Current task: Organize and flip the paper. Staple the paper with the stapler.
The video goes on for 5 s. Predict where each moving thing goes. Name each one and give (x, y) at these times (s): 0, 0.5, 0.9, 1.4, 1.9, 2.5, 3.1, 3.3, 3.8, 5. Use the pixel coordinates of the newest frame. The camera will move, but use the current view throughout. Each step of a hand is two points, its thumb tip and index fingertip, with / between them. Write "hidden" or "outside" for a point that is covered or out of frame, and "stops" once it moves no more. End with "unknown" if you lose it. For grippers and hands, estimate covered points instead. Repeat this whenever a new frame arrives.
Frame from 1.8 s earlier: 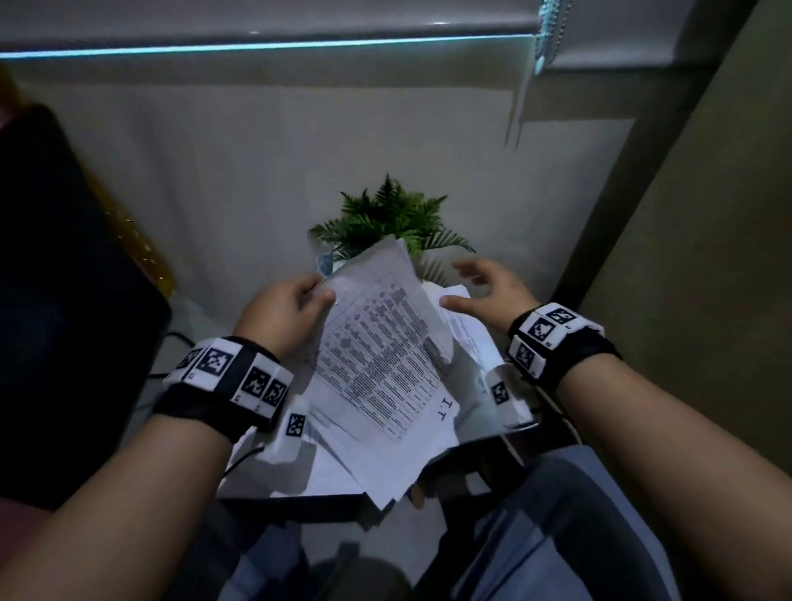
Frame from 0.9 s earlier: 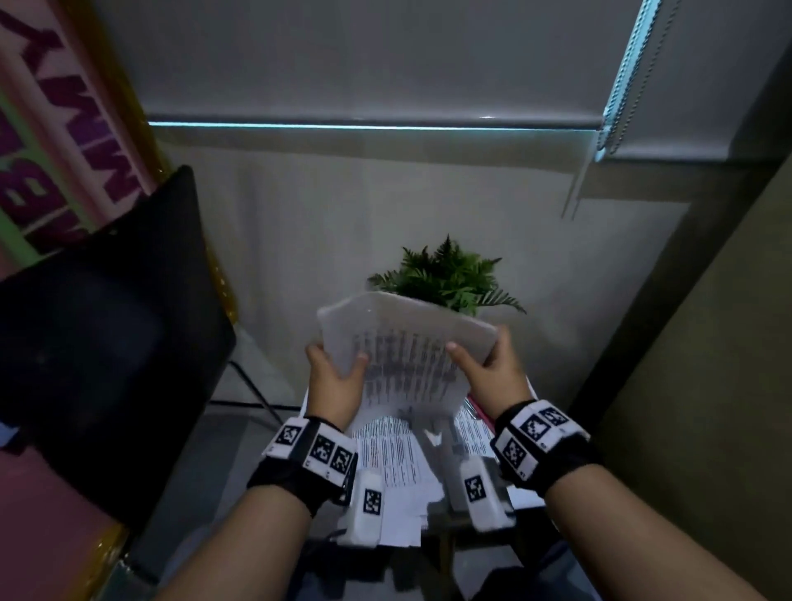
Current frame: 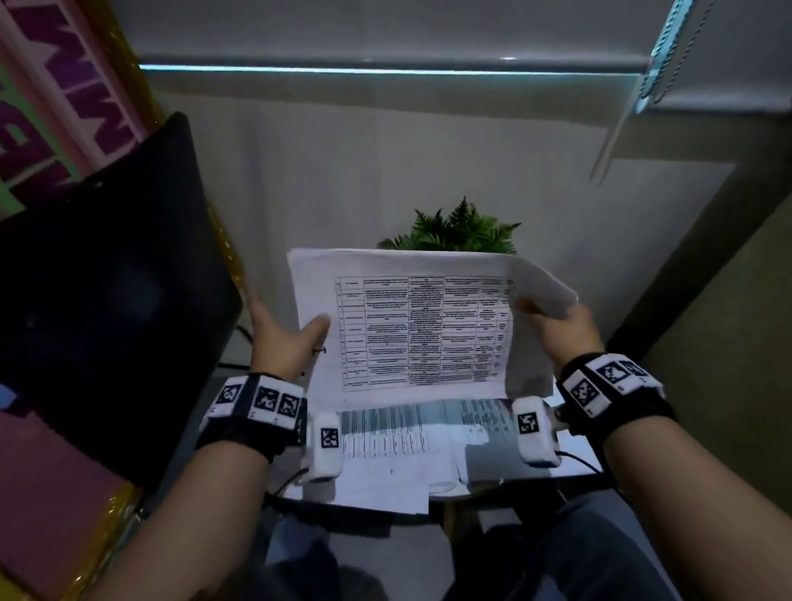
red stapler: (495, 372) (495, 372) (495, 372) (495, 372) (490, 369) (508, 312) (511, 317) (512, 316) (523, 311) (535, 383)
printed sheets marked IT at the bottom: (423, 330) (401, 346) (402, 362) (397, 382) (400, 377) (395, 381) (403, 410) (404, 418) (418, 443) (478, 365)
left hand: (326, 316)/(258, 279) (319, 363)/(307, 353) (315, 352)/(295, 341) (405, 322)/(414, 319) (405, 334)/(414, 321) (412, 330)/(422, 314) (432, 334)/(446, 314) (439, 340)/(455, 320) (449, 362)/(452, 331) (358, 367)/(355, 377)
right hand: (518, 312)/(522, 291) (473, 362)/(482, 359) (480, 348)/(482, 343) (432, 361)/(433, 355) (483, 373)/(497, 365) (499, 295)/(517, 294) (511, 281)/(514, 291) (520, 271)/(508, 286) (526, 265)/(505, 291) (513, 354)/(515, 374)

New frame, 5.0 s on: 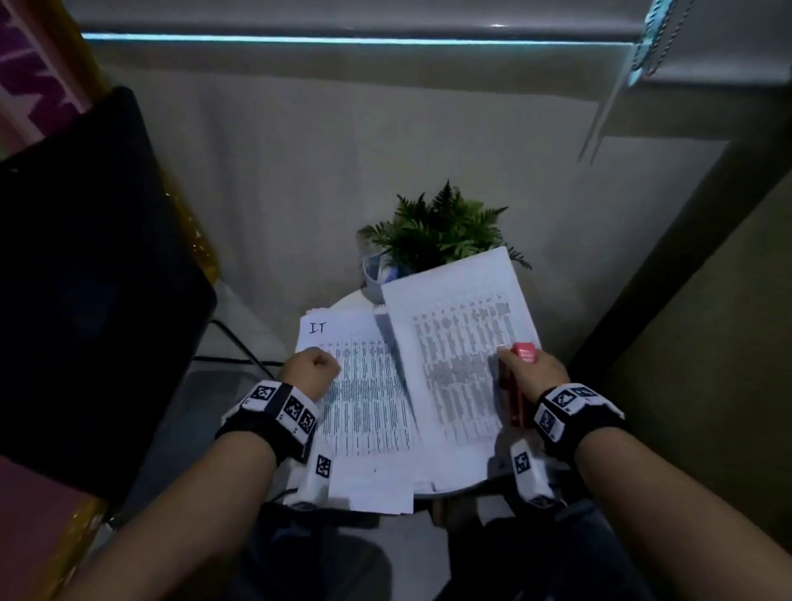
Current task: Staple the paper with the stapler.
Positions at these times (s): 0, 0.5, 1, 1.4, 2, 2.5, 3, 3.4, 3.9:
red stapler: (521, 375) (522, 385) (500, 372) (446, 362) (468, 387) (403, 378) (397, 378) (391, 370) (391, 368)
printed sheets marked IT at the bottom: (460, 362) (475, 377) (474, 361) stops
printed sheets marked I.T in the corner: (361, 399) (362, 394) (358, 372) (370, 312) (422, 444) (420, 461) stops
left hand: (338, 363)/(334, 373) (336, 387)/(303, 372) (318, 348)/(313, 353) (302, 311)/(303, 303) (371, 430)/(377, 390) (376, 427)/(372, 381) (376, 431)/(376, 378) stops
right hand: (498, 346)/(501, 366) (505, 360)/(520, 377) (481, 338)/(486, 362) (436, 319)/(438, 328) (440, 355)/(460, 377) (383, 382)/(411, 375) (402, 395)/(410, 384) (392, 388)/(403, 372) (391, 378)/(406, 368)

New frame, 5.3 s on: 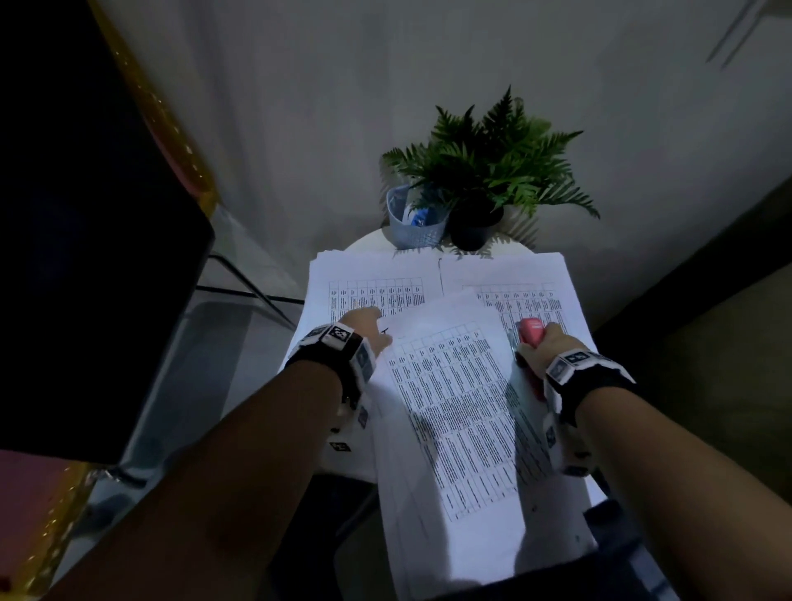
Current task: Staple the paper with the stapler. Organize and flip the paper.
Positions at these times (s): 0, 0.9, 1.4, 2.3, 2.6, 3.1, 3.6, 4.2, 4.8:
red stapler: (532, 340) (550, 355) (564, 368) (564, 368) (564, 368) (564, 368) (531, 335) (530, 239) (415, 312)
printed sheets marked I.T in the corner: (458, 421) (439, 378) (442, 393) (454, 414) (464, 409) (458, 406) (437, 390) (447, 385) (443, 409)
left hand: (388, 333)/(375, 313) (387, 329)/(399, 331) (397, 339)/(398, 345) (381, 322)/(378, 316) (386, 323)/(379, 318) (382, 320)/(377, 321) (339, 333)/(352, 301) (349, 346)/(383, 326) (371, 355)/(395, 320)
right hand: (521, 346)/(547, 342) (413, 318)/(413, 323) (426, 336)/(428, 352) (589, 312)/(585, 322) (713, 331)/(701, 337) (684, 315)/(667, 322) (518, 342)/(539, 316) (531, 253)/(547, 230) (429, 327)/(431, 310)

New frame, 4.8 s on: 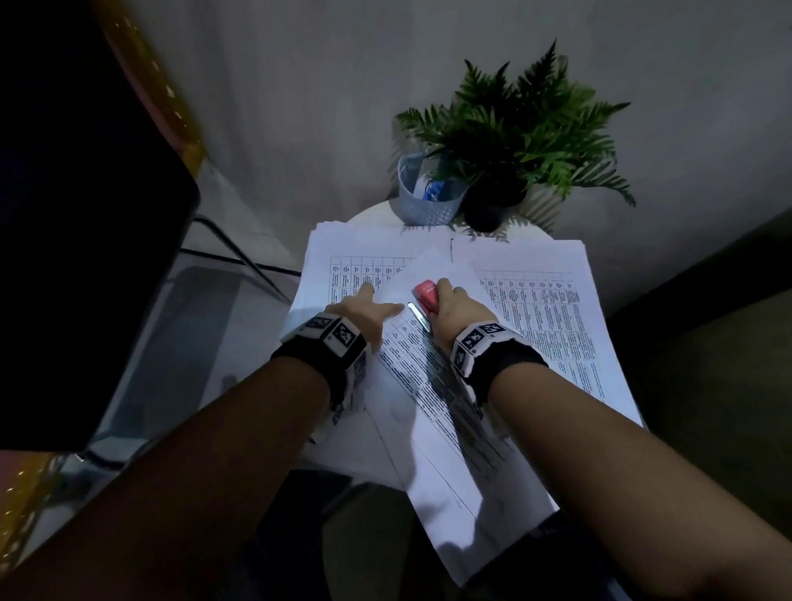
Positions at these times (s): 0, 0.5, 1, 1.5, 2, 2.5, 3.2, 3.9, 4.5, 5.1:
red stapler: (426, 300) (421, 295) (424, 294) (425, 293) (516, 300) hidden hidden hidden (573, 350) (573, 350)
printed sheets marked I.T in the corner: (445, 403) (445, 400) (448, 400) (449, 398) (454, 381) (440, 349) (466, 397) (463, 400) (459, 403) (479, 388)
left hand: (372, 340)/(399, 304) (371, 336)/(401, 302) (373, 334)/(404, 298) (372, 335)/(405, 299) (369, 300)/(362, 277) (359, 271)/(367, 254) (393, 336)/(408, 322) (448, 296)/(427, 290) (399, 308)/(389, 306) (390, 294)/(380, 293)
right hand: (437, 314)/(440, 295) (433, 312)/(438, 291) (423, 301)/(436, 288) (426, 301)/(439, 289) (517, 314)/(534, 295) (472, 264)/(475, 276) (469, 297)/(498, 333) (465, 306)/(464, 323) (630, 286)/(656, 301) outside/(778, 324)

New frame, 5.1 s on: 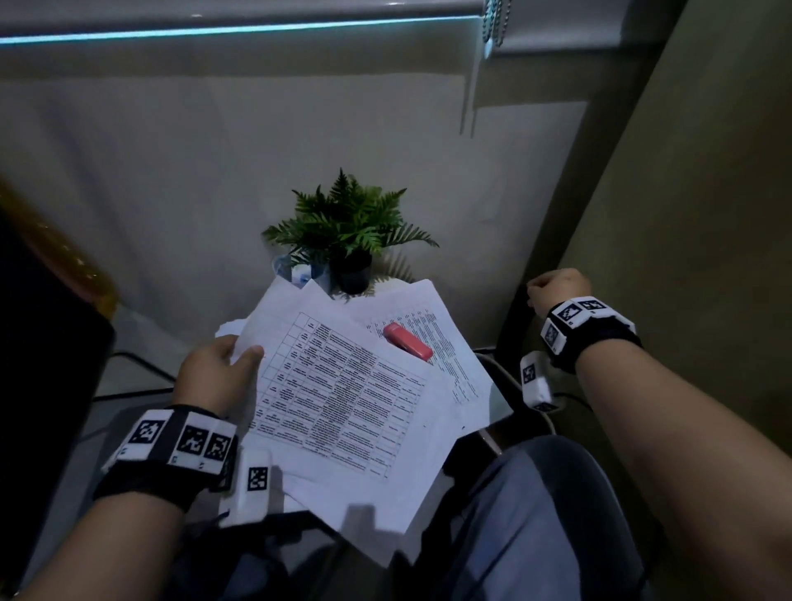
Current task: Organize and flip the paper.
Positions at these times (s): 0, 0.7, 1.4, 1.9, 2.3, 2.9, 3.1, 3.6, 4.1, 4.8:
printed sheets marked I.T in the corner: (346, 397) (315, 376) (281, 282) (287, 314) (282, 319) (288, 310) (293, 345) (304, 343) (311, 342) (284, 394)
left hand: (256, 347)/(253, 350) (271, 296)/(268, 290) (187, 292)/(153, 254) (226, 289)/(197, 273) (246, 285)/(257, 263) (196, 337)/(133, 315) (201, 350)/(151, 342) (207, 368)/(194, 361) (213, 370)/(201, 358) (291, 306)/(296, 279)
right hand: (532, 288)/(526, 291) (335, 307)/(340, 282) (343, 243)/(351, 217) (333, 258)/(359, 227) (316, 269)/(321, 205) (384, 267)/(383, 250) (372, 308)/(388, 287) (388, 304)/(398, 299) (392, 312)/(404, 305) (338, 332)/(331, 324)

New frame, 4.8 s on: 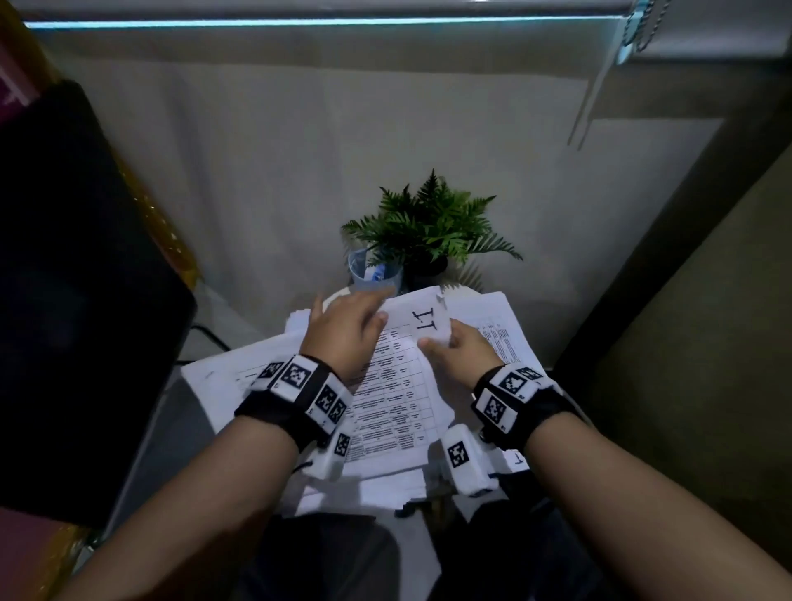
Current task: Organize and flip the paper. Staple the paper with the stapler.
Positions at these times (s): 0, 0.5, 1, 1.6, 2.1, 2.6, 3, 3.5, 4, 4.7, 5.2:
red stapler: hidden (464, 340) (477, 309) (470, 295) (457, 303) (456, 290) (525, 288) (485, 381) (504, 350) (487, 347) (439, 385)
printed sheets marked I.T in the corner: (365, 397) (361, 401) (365, 398) (369, 406) (368, 408) (367, 409) (365, 360) (408, 373) (469, 382) (457, 389) (457, 389)
printed table sheets marked I.T at the bottom: (303, 322) (303, 322) (303, 322) (303, 322) (303, 322) (303, 322) (303, 322) (303, 322) (355, 397) (340, 387) (356, 327)
left hand: (382, 308)/(389, 280) (379, 322)/(389, 306) (384, 323)/(390, 315) (390, 327)/(396, 317) (392, 326)/(399, 317) (401, 345)/(399, 317) (314, 305)/(308, 299) (331, 335)/(317, 329) (322, 388)/(294, 381) (298, 359)/(282, 359) (305, 343)/(300, 338)
right hand: (424, 340)/(418, 331) (464, 325)/(483, 324) (477, 331)/(493, 321) (457, 285)/(478, 294) (447, 275)/(460, 291) (447, 266)/(454, 280) (519, 249)/(510, 260) (450, 345)/(459, 354) (489, 351)/(507, 364) (467, 333)/(483, 356) (418, 334)/(428, 346)

